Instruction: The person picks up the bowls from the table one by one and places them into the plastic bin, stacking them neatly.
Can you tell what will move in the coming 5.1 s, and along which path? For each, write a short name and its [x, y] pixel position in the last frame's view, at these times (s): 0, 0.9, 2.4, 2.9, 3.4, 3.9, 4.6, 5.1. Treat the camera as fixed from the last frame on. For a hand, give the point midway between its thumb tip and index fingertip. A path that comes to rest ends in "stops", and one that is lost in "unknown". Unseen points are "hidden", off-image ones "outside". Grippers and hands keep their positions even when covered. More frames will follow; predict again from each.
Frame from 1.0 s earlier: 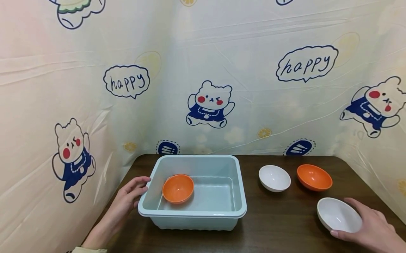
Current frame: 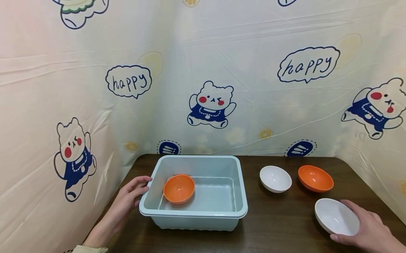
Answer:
white bowl: [337, 217] [334, 217] [327, 216] [318, 212] [306, 209] [297, 203] [287, 196] [280, 191]
right hand: [333, 220] [329, 218] [325, 213] [317, 210] [305, 206] [297, 201] [286, 195] [279, 190]

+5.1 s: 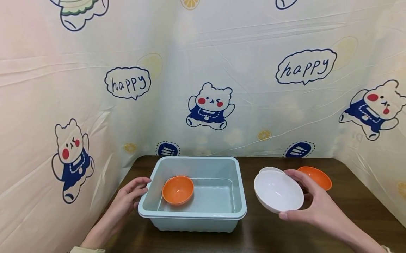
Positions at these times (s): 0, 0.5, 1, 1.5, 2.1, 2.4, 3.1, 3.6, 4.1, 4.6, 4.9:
white bowl: [278, 192] [269, 186] [258, 181] [247, 177] [234, 171] [229, 167] [213, 166] [204, 167] [193, 167] [186, 168] [184, 168]
right hand: [278, 191] [267, 185] [256, 179] [246, 175] [233, 168] [227, 164] [209, 163] [199, 164] [189, 163] [182, 164] [180, 164]

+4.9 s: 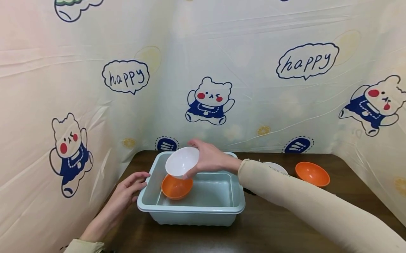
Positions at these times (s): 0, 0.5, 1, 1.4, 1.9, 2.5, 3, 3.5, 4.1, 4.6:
white bowl: [183, 163] [180, 166] [175, 166] [173, 168] [171, 171] [171, 175] [171, 176] [173, 178] stops
right hand: [179, 159] [176, 163] [172, 162] [169, 166] [168, 167] [167, 171] [167, 173] [169, 174] stops

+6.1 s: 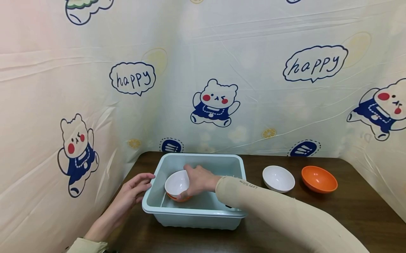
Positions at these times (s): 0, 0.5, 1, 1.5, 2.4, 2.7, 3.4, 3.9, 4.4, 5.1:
right hand: [174, 184] [174, 185] [178, 187] [177, 185] [177, 185] [176, 186] [176, 183] [179, 178] [184, 179] [205, 182]

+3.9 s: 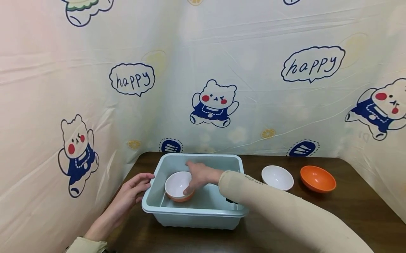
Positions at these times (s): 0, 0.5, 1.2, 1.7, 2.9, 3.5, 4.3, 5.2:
right hand: [178, 178] [184, 178] [204, 182] [220, 190] [249, 210] [255, 213] [264, 209] [277, 187]

